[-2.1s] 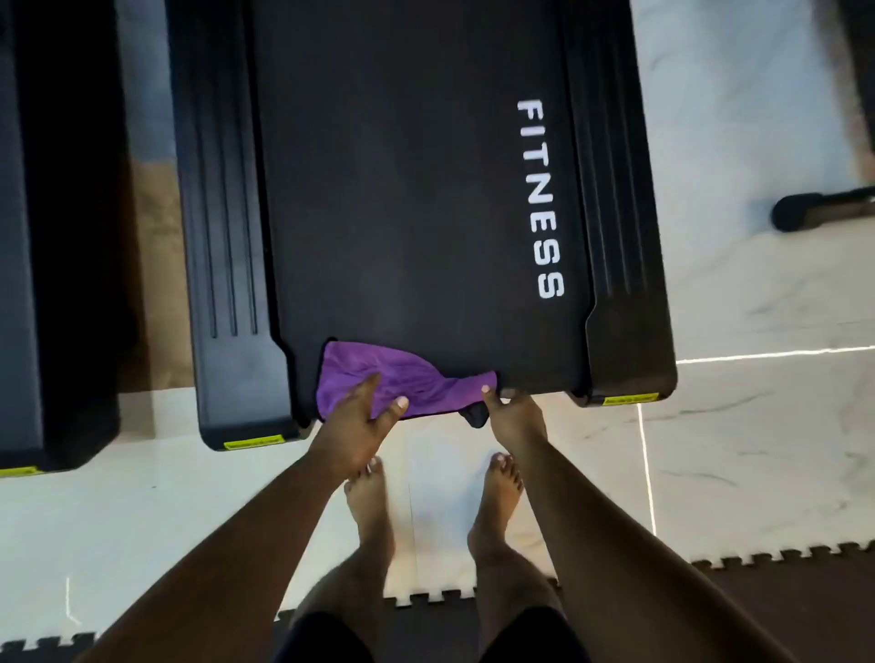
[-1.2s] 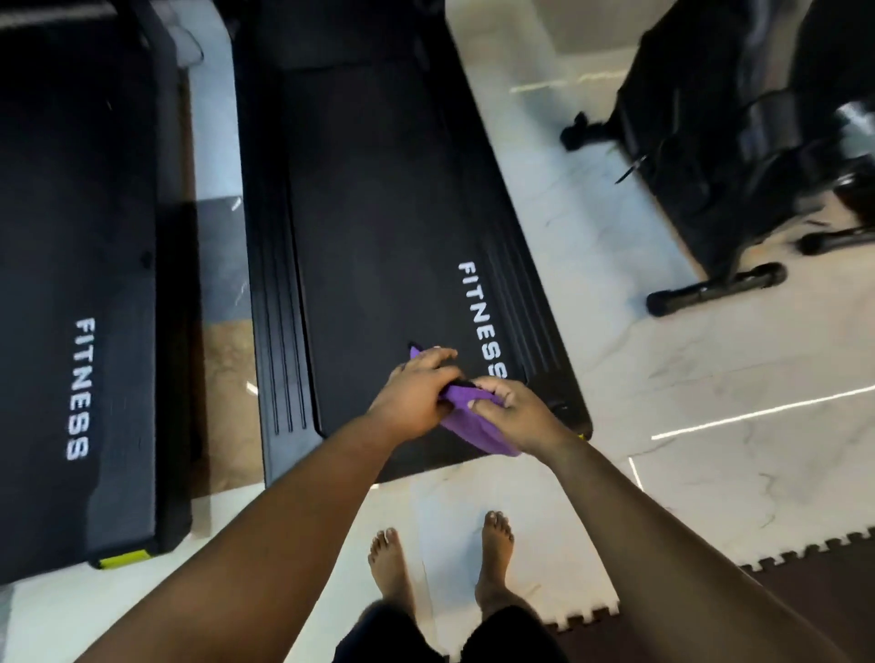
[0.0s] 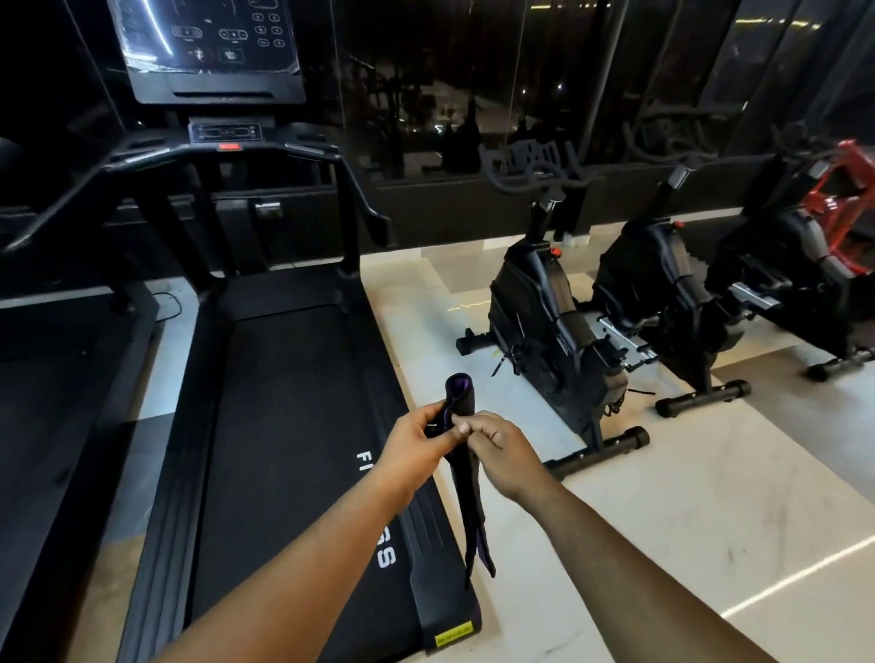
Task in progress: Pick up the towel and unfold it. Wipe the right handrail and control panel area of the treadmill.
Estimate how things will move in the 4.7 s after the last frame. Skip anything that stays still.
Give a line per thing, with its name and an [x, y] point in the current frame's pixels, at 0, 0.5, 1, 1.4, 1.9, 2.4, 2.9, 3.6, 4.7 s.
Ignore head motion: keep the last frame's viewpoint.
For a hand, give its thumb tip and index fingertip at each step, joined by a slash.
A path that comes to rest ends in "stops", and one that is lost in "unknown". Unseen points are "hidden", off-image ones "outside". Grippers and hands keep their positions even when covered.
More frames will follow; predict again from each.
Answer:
purple and dark gray towel: [465, 472] [520, 365] [561, 321] [555, 309] [479, 248] [393, 202] [390, 197] [389, 202] [376, 187]
left hand: [466, 426]/[467, 408] [505, 311]/[499, 293] [557, 295]/[550, 296] [548, 296]/[503, 277] [467, 230]/[451, 235] [387, 202]/[374, 205] [382, 180]/[362, 178] [382, 178]/[359, 176] [397, 182]/[363, 180]
right hand: [468, 430]/[447, 419] [541, 307]/[533, 303] [578, 305]/[571, 309] [554, 274]/[555, 276] [486, 229]/[486, 224] [393, 200]/[395, 189] [382, 191]/[373, 183] [381, 201]/[376, 189] [373, 187]/[365, 180]

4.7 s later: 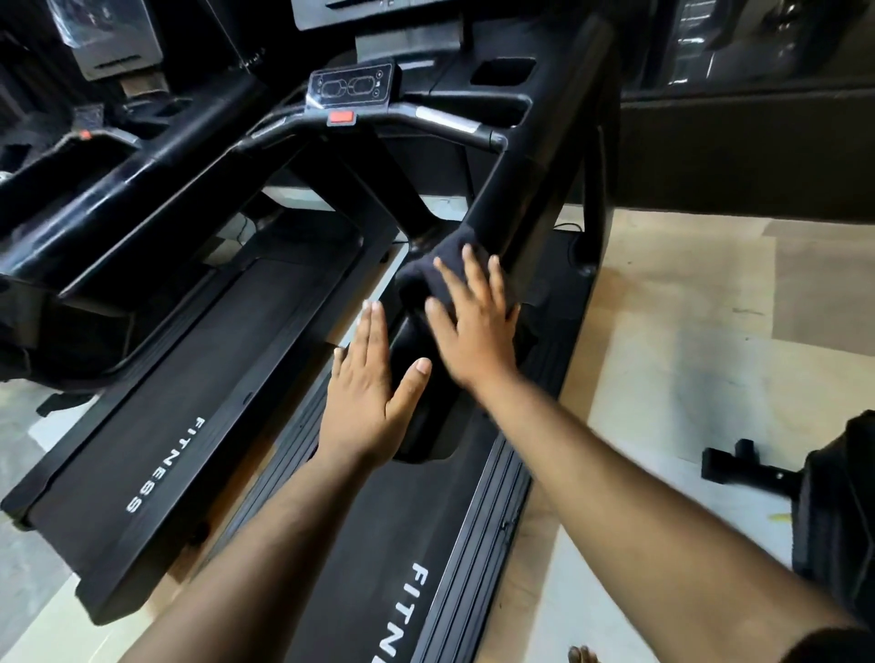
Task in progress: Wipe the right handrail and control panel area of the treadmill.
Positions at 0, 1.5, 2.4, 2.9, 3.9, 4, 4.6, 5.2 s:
purple and dark gray towel: [454, 290] [442, 331] [508, 260] [508, 271] [503, 204] [504, 189] [551, 184] [528, 153]
left hand: [422, 362]/[377, 302] [427, 381]/[378, 312] [486, 318]/[435, 253] [492, 316]/[437, 251] [522, 246]/[458, 194] [520, 240]/[460, 186] [527, 241]/[472, 186] [539, 214]/[484, 164]
right hand: [429, 300]/[437, 262] [413, 344]/[427, 300] [490, 254]/[522, 227] [481, 265]/[514, 235] [480, 218]/[488, 184] [483, 205]/[488, 169] [540, 165]/[563, 164] [508, 160]/[517, 130]

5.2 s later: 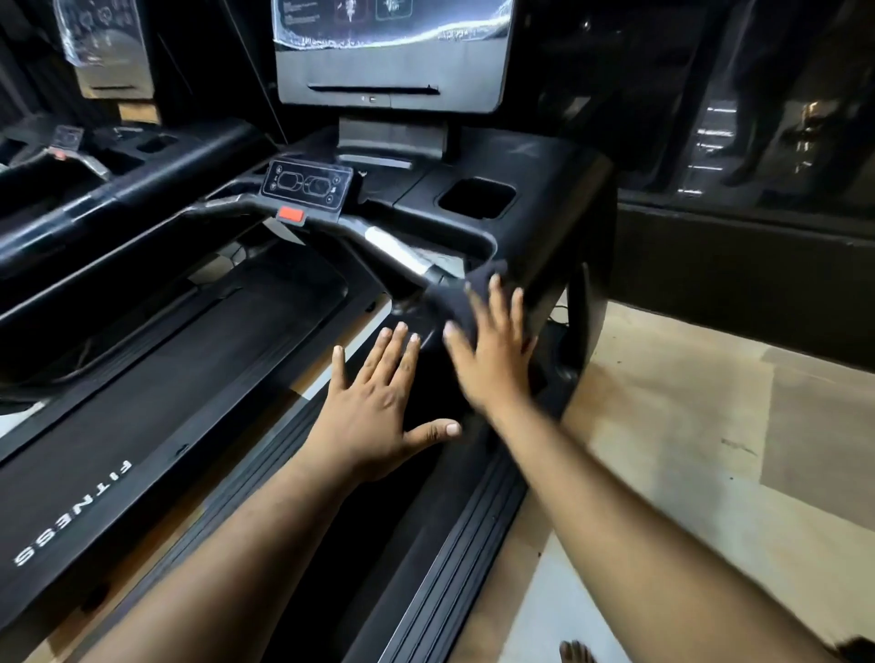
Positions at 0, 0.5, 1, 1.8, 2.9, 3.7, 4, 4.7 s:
purple and dark gray towel: [473, 314] [501, 267] [525, 259] [521, 239] [528, 222] [454, 206] [471, 184] [498, 182]
left hand: [457, 421]/[412, 329] [517, 326]/[463, 258] [518, 306]/[472, 247] [520, 303]/[465, 244] [521, 261]/[448, 227] [503, 237]/[429, 216] [500, 235]/[424, 217] [506, 231]/[432, 214]
right hand: [447, 322]/[466, 283] [481, 280]/[492, 245] [503, 271]/[520, 239] [498, 249]/[507, 217] [516, 245]/[493, 207] [425, 223]/[400, 199] [462, 178]/[452, 155] [481, 177]/[483, 153]

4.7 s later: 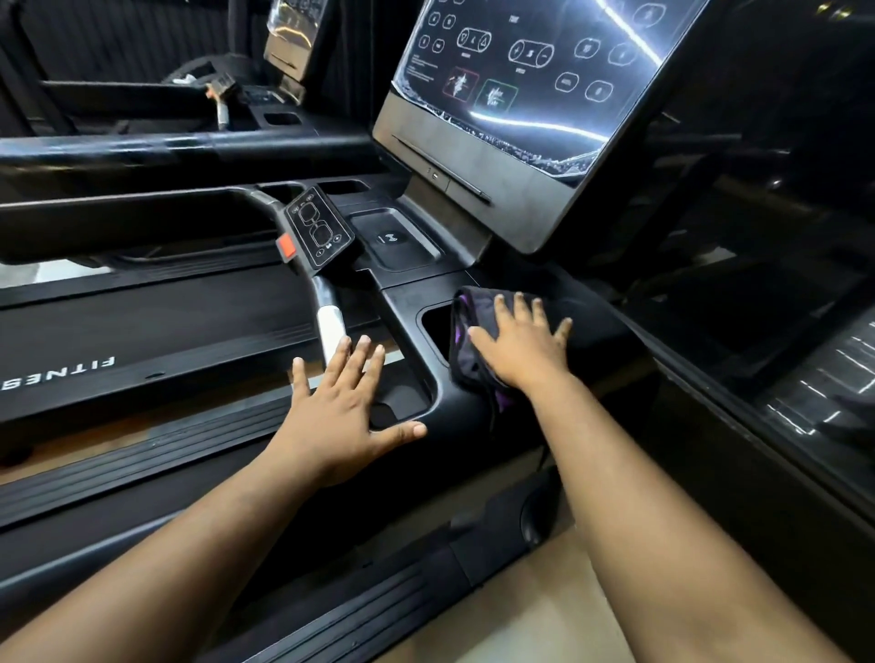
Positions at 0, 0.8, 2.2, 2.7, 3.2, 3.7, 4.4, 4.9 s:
purple and dark gray towel: [495, 339] [436, 367] [463, 382] [382, 423] [358, 413] [367, 492] [286, 546] [120, 573]
left hand: [424, 421]/[380, 342] [424, 422]/[377, 341] [421, 415]/[376, 339] [316, 506]/[289, 384] [253, 534]/[226, 399] [168, 640]/[201, 475] outside outside
right hand: [473, 326]/[501, 299] [416, 338]/[448, 352] [436, 433]/[448, 378] [336, 447]/[369, 374] [316, 430]/[366, 386] [318, 506]/[391, 478] [224, 536]/[332, 502] [58, 568]/[158, 505]

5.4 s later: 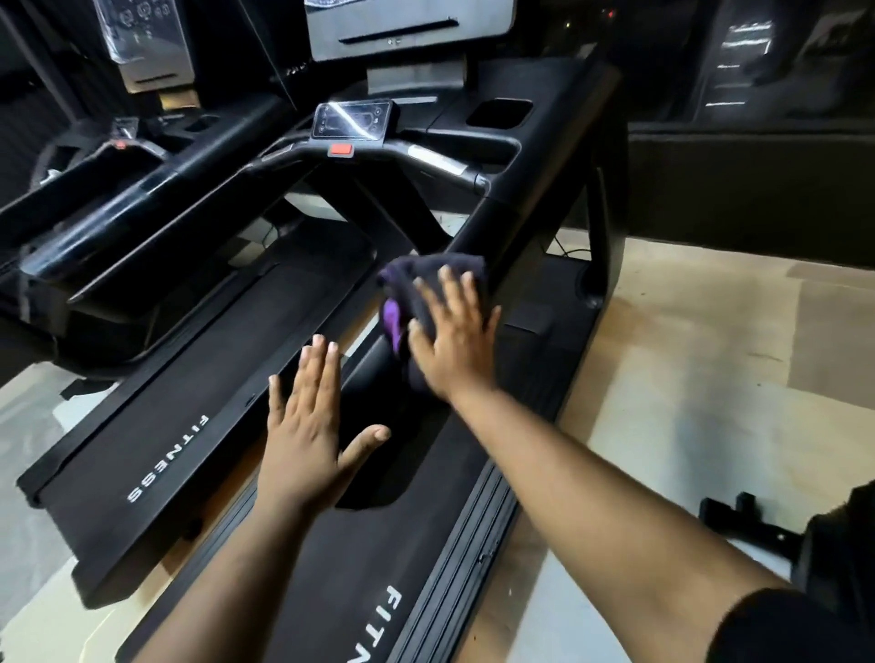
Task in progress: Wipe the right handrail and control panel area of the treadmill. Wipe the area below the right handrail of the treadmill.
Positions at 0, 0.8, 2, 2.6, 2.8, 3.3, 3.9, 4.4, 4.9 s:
purple and dark gray towel: [432, 308] [359, 435] [161, 389] [2, 342] [46, 321] [217, 363] [213, 379] [327, 396] [396, 386]
left hand: [385, 421]/[329, 348] [290, 467]/[296, 385] [113, 370]/[133, 359] outside [27, 279]/[43, 281] [219, 327]/[229, 319] [241, 348]/[268, 333] [340, 355]/[365, 340] [400, 311]/[428, 261]
right hand: [412, 323]/[421, 282] [311, 463]/[344, 400] [152, 349]/[168, 339] [23, 346]/[47, 329] [46, 310]/[95, 302] [227, 357]/[254, 367] [208, 378]/[191, 402] [307, 415]/[337, 373] [356, 424]/[388, 381]

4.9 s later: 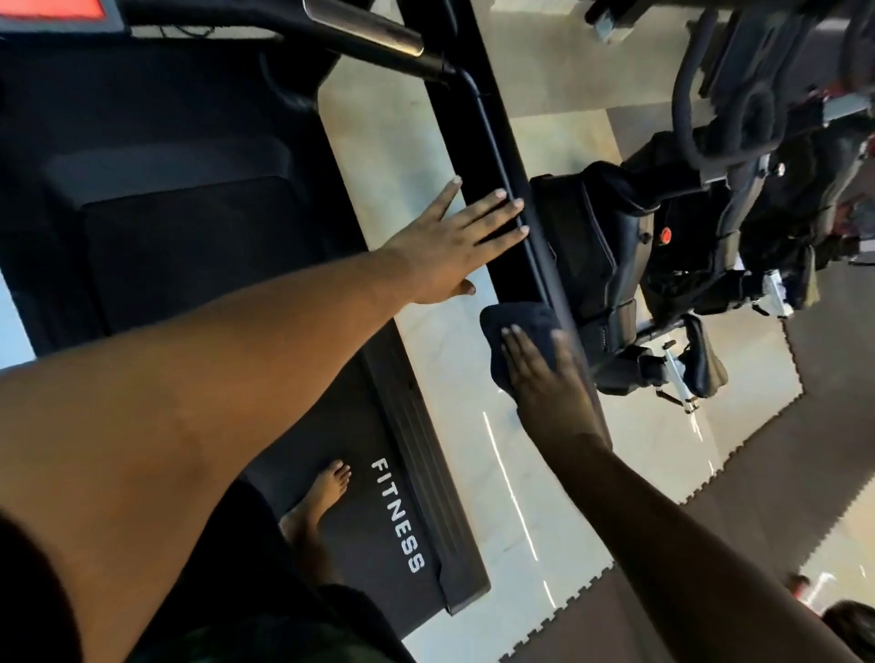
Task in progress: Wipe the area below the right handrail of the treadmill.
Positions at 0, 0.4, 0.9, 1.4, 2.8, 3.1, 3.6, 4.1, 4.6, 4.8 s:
purple and dark gray towel: [522, 344] [531, 295] [501, 266] [486, 179] [504, 203] [534, 311] [576, 426] [536, 405] [409, 231] [367, 137]
left hand: [469, 284]/[516, 220] [448, 257]/[498, 185] [418, 212]/[479, 149] [403, 132]/[460, 82] [415, 187]/[475, 116] [469, 309]/[506, 227] [569, 408]/[549, 391] [536, 360]/[546, 347] [385, 116]/[388, 132] [350, 95]/[314, 64]
right hand: [518, 396]/[506, 347] [505, 322]/[507, 248] [478, 304]/[472, 254] [470, 211]/[463, 142] [485, 234]/[519, 174] [544, 376]/[547, 304] [544, 464]/[570, 409] [560, 397]/[584, 361] [430, 198]/[452, 193] [408, 122]/[439, 97]

